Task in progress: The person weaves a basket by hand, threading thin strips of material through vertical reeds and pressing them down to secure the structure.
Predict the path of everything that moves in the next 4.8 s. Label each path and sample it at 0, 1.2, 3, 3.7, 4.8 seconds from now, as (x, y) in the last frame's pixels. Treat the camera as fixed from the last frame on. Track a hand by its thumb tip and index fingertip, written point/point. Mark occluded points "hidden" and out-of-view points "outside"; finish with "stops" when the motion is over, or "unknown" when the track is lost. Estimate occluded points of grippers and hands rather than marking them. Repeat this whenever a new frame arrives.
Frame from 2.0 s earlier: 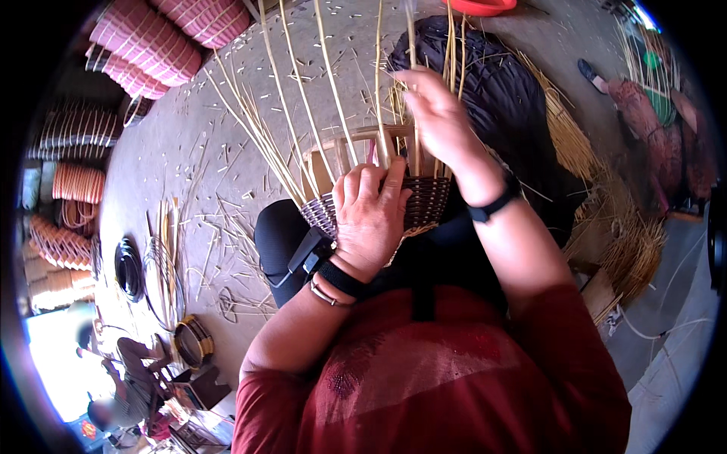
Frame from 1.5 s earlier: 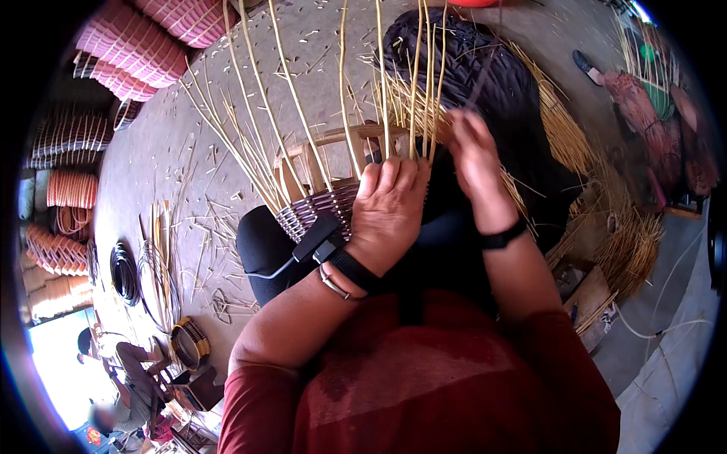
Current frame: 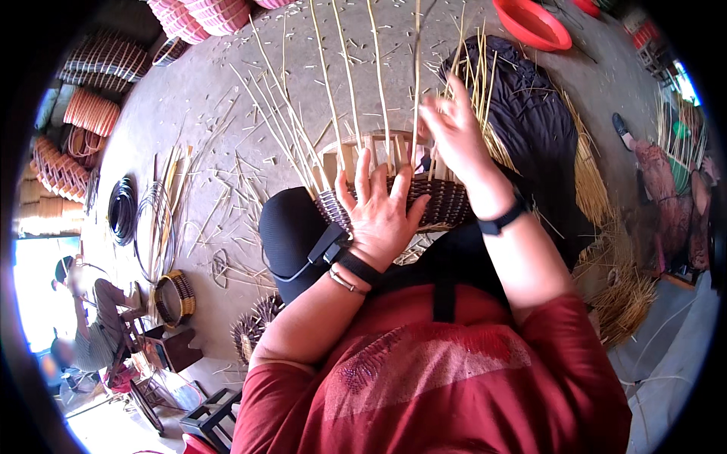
wicker basket with upright reeds on a wooden form: (392, 187) (394, 194) (425, 173) (424, 195) (426, 179)
thin dark weaving strip: (417, 57) (431, 112) (346, 112) (413, 1) (556, 120)
left hand: (433, 207)/(415, 173) (382, 177)/(371, 185) (379, 146)/(377, 134) (442, 218)/(406, 174) (496, 214)/(520, 184)
right hand: (438, 117)/(450, 91) (454, 144)/(437, 131) (398, 195)/(351, 201) (407, 93)/(416, 44) (586, 184)/(558, 172)

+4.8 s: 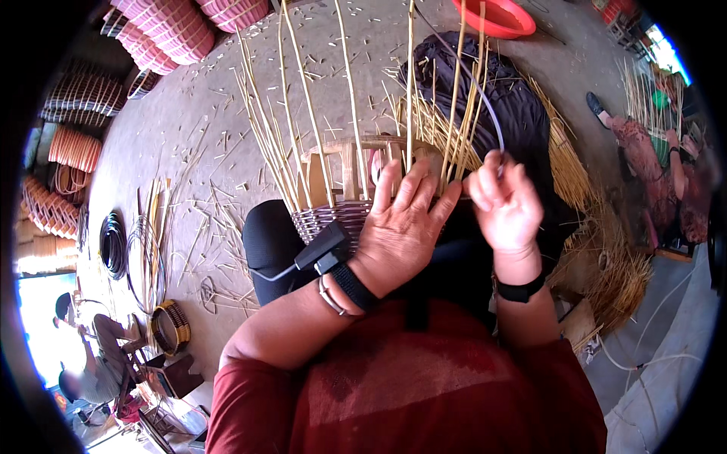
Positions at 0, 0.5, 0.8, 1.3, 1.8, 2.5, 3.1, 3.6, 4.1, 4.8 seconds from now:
wicker basket with upright reeds on a wooden form: (363, 195) (362, 199) (362, 200) (347, 199) (323, 218) (337, 207) (342, 195) (356, 195) (351, 200) (339, 212)
thin dark weaving strip: (491, 111) (531, 135) (436, 82) (474, 85) (320, 107) (396, 96) (340, 55) (405, 70) (417, 106) (371, 76)
left hand: (442, 220)/(463, 186) (450, 234)/(460, 194) (456, 222)/(453, 191) (418, 192)/(406, 193) (309, 208)/(284, 183) (378, 223)/(351, 178) (379, 212)/(358, 176) (400, 215)/(397, 179) (370, 207)/(357, 202) (381, 226)/(359, 189)
right hand: (535, 175)/(500, 168) (528, 175)/(517, 164) (459, 131)/(462, 108) (505, 133)/(470, 133) (360, 151)/(340, 165) (404, 137)/(392, 134) (365, 121)/(352, 84) (401, 113)/(395, 99) (449, 142)/(426, 131) (362, 131)/(358, 121)

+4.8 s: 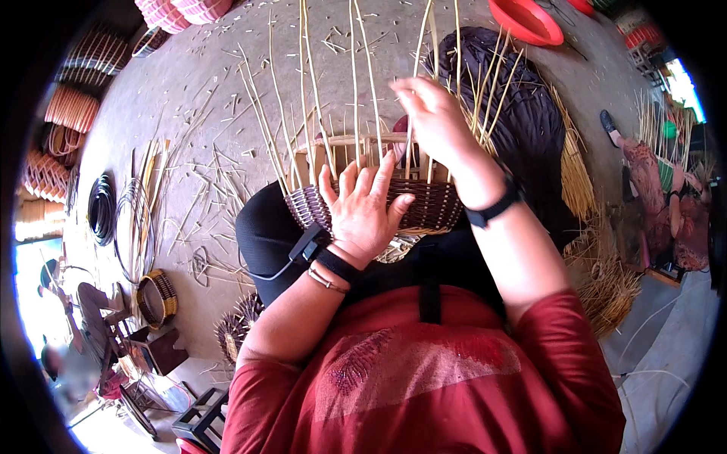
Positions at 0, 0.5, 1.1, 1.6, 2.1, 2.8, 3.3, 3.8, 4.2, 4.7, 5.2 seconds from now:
wicker basket with upright reeds on a wooden form: (375, 185) (376, 182) (386, 180) (403, 201) (405, 204) (425, 186) (410, 180) (390, 177) (362, 212) (371, 192) (373, 185)
thin dark weaving strip: (433, 51) (508, 110) (540, 101) (456, 89) (501, 86) (506, 57) (545, 133) (530, 117) (319, 71) (436, 82) (497, 108)
left hand: (418, 206)/(401, 163) (416, 197)/(435, 169) (449, 187)/(439, 179) (366, 176)/(366, 157) (422, 217)/(409, 178) (458, 215)/(466, 175) (470, 203)/(497, 178) (486, 205)/(483, 192) (355, 173)/(340, 161) (392, 196)/(379, 158) (411, 201)/(405, 165)
right hand: (414, 104)/(409, 93) (489, 151)/(481, 138) (536, 148)/(519, 129) (470, 151)/(441, 135) (477, 138)/(462, 118) (483, 116)/(484, 89) (534, 185)/(526, 170) (547, 170)/(535, 158) (369, 151)/(329, 154) (430, 129)/(417, 123) (486, 163)/(474, 148)

